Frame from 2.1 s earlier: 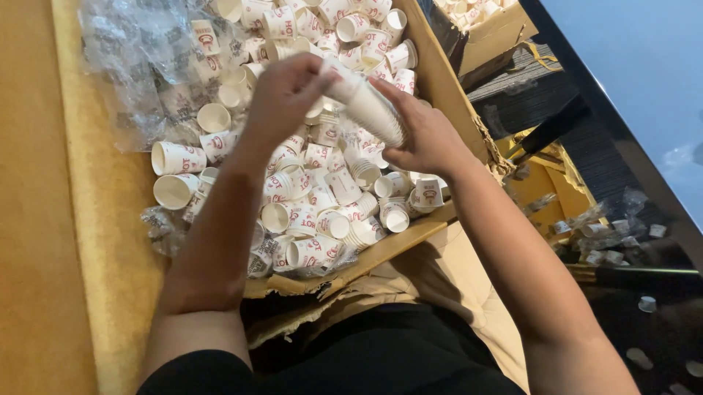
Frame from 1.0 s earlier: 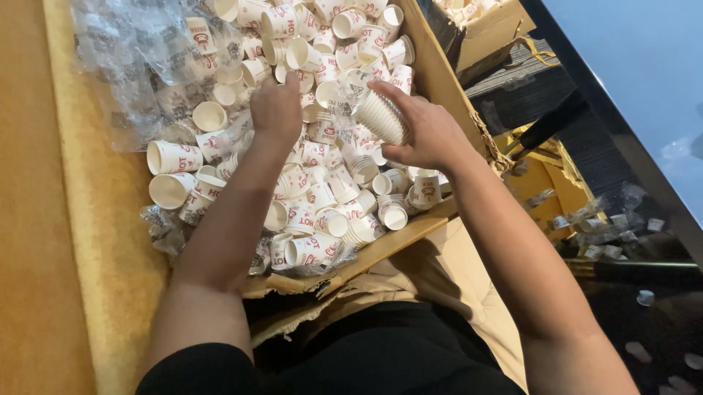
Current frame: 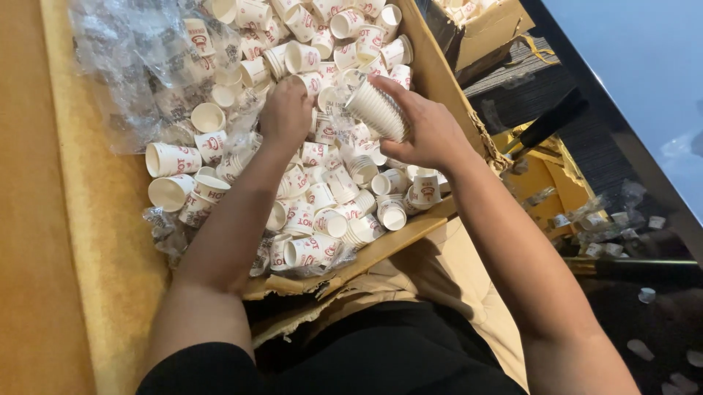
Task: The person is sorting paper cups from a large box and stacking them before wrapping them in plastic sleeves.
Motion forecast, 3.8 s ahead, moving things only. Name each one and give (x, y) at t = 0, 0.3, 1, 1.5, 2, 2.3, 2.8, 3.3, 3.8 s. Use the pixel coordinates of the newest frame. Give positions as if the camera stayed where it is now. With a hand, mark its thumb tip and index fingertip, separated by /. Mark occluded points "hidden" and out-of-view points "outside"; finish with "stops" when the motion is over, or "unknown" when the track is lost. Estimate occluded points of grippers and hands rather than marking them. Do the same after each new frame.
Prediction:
tall stack of white paper cups: (378, 111) (371, 114) (384, 108) (405, 151) outside outside outside stops
clear plastic sleeve: (341, 101) (341, 101) (341, 101) (341, 101) (341, 101) (341, 101) (341, 101) (341, 101) (385, 159)
white paper cup with red print: (309, 84) (341, 74) hidden hidden hidden hidden hidden hidden hidden
left hand: (311, 98)/(302, 95) (327, 72)/(328, 82) (342, 86)/(347, 89) (382, 125)/(403, 127) (432, 189)/(432, 142) (424, 205)/(431, 167) (363, 154)/(361, 120) (330, 121)/(335, 74) (368, 138)/(389, 109)
right hand: (385, 146)/(373, 76) (383, 148)/(385, 64) (394, 150)/(389, 74) (385, 170)/(405, 113) (693, 59)/outside (659, 103)/(699, 95) (587, 165)/(665, 145) (581, 162)/(652, 134) (391, 191)/(399, 145)

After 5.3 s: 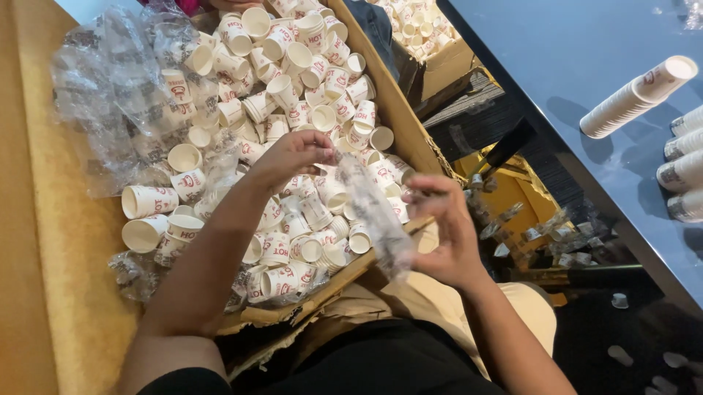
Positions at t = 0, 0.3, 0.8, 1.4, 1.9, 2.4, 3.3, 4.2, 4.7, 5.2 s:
tall stack of white paper cups: (635, 99) (635, 99) (635, 99) (635, 99) (635, 99) (604, 157) (460, 158) (475, 198) (692, 231) outside
clear plastic sleeve: (373, 214) (382, 248) (540, 215) (614, 169) (633, 125) (592, 170) (465, 153) (472, 199) (690, 231) outside
left hand: (328, 154)/(330, 151) (396, 166)/(405, 166) (540, 135)/(549, 141) (641, 95)/(651, 96) (589, 116)/(582, 118) (599, 103)/(607, 105) (474, 202)/(483, 130) (439, 145)/(448, 157) (489, 293)/(509, 265) (469, 292)/(488, 266)
right hand: (400, 243)/(415, 228) (428, 188)/(421, 159) (582, 179)/(575, 173) outside (613, 145)/(604, 146) (649, 126)/(651, 118) (488, 122)/(482, 135) (453, 188)/(486, 152) (631, 225)/outside (663, 209)/outside

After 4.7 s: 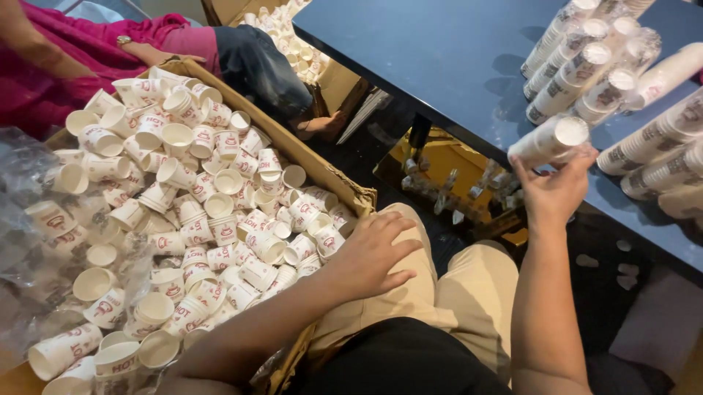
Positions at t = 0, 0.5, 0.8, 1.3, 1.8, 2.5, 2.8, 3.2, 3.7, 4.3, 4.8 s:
tall stack of white paper cups: (549, 144) (567, 100) (562, 93) (547, 71) (536, 81) stops
clear plastic sleeve: (549, 144) (567, 100) (562, 93) (547, 71) (536, 81) stops
short stack of white paper cups: hidden hidden hidden hidden hidden hidden hidden (266, 212) (227, 206) (225, 203) (225, 193)
left hand: (414, 277)/(419, 244) (401, 282)/(406, 251) (398, 285)/(404, 252) (399, 288)/(405, 255) (406, 285)/(410, 253) (172, 227)/(162, 216) (232, 236)/(216, 214) (215, 230)/(211, 220) (220, 217)/(203, 223) (218, 211)/(210, 203) (190, 206)/(167, 188)
right hand: (509, 158)/(562, 138) (536, 126)/(578, 118) (514, 126)/(605, 105) (499, 96)/(581, 87) (506, 133)/(558, 121) (291, 248)/(258, 223) (262, 193)/(254, 185) (284, 228)/(273, 222) (242, 224)/(229, 198) (234, 219)/(210, 191) (226, 211)/(209, 182)

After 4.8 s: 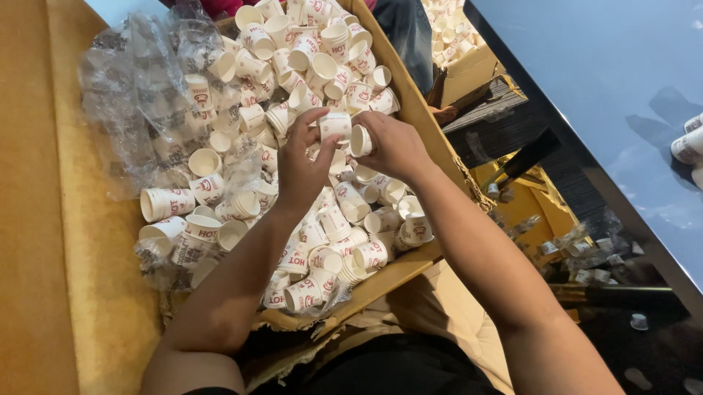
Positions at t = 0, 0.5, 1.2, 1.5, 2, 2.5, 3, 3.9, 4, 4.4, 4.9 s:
short stack of white paper cups: (361, 140) (358, 148) (372, 143) (371, 143) (346, 161) (377, 125) (377, 129) (353, 155) (370, 126) (375, 127) (372, 133)
left hand: (338, 137)/(329, 112) (358, 158)/(342, 126) (325, 162)/(340, 153) (314, 155)/(327, 146) (321, 149)/(326, 142) (351, 209)/(352, 178) (332, 160)/(329, 152) (341, 150)/(330, 143) (331, 156)/(335, 148) (341, 193)/(337, 179) (348, 176)/(308, 177)
right hand: (352, 157)/(355, 124) (350, 165)/(344, 113) (370, 160)/(367, 128) (367, 160)/(367, 128) (351, 182)/(324, 127) (370, 144)/(376, 114) (372, 149)/(374, 117) (350, 177)/(325, 127) (364, 143)/(363, 111) (368, 146)/(373, 113) (370, 150)/(369, 118)

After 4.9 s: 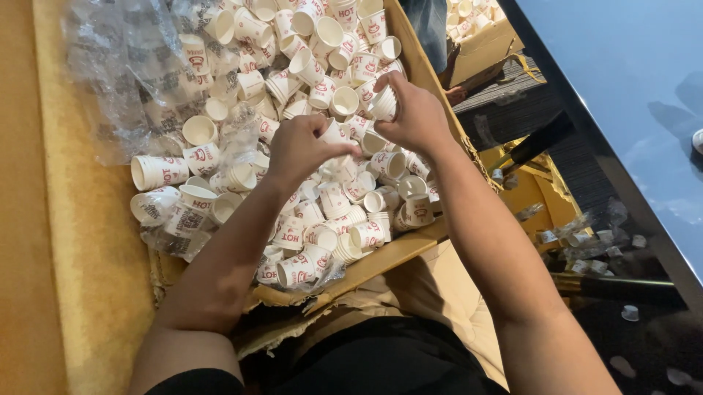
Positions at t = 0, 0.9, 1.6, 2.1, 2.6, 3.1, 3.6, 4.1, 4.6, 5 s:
short stack of white paper cups: (383, 104) (378, 111) (360, 129) (379, 105) (361, 126) (386, 106) (377, 114) (350, 134) (371, 124) (367, 122)
left hand: (354, 150)/(312, 147) (350, 149)/(352, 129) (341, 119)/(346, 120) (347, 123)/(337, 101) (331, 111)/(336, 112) (333, 127)/(331, 108) (321, 122)/(316, 115) (338, 121)/(338, 115) (331, 122)/(328, 124) (341, 108)/(345, 114)
right hand: (380, 123)/(382, 88) (374, 135)/(373, 85) (363, 156)/(342, 89) (369, 123)/(380, 91) (361, 154)/(348, 82) (375, 122)/(385, 88) (374, 136)/(376, 100) (354, 159)/(329, 107) (370, 150)/(360, 91) (366, 147)/(359, 105)

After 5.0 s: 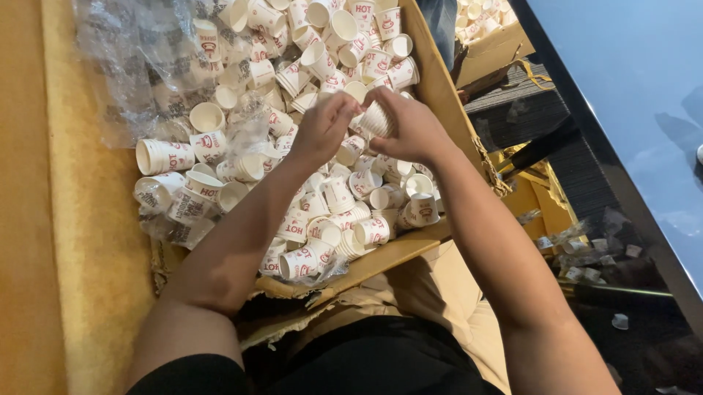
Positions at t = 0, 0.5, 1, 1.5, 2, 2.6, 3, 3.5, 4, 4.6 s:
short stack of white paper cups: (377, 120) (379, 122) (394, 103) (374, 121) (372, 123) (392, 110) (369, 119) (386, 110) (387, 116) (376, 117)
left hand: (351, 104)/(355, 110) (336, 99)/(329, 81) (354, 154)/(371, 133) (335, 95)/(332, 107) (361, 123)/(358, 112) (331, 146)/(343, 146) (346, 115)/(339, 116) (311, 135)/(313, 124) (324, 131)/(322, 129) (347, 110)/(347, 99)
right hand: (374, 144)/(370, 101) (378, 151)/(370, 91) (388, 127)/(396, 79) (371, 153)/(366, 97) (374, 152)/(357, 96) (388, 137)/(386, 88) (372, 156)/(360, 88) (384, 139)/(383, 84) (387, 143)/(380, 92) (378, 149)/(374, 89)

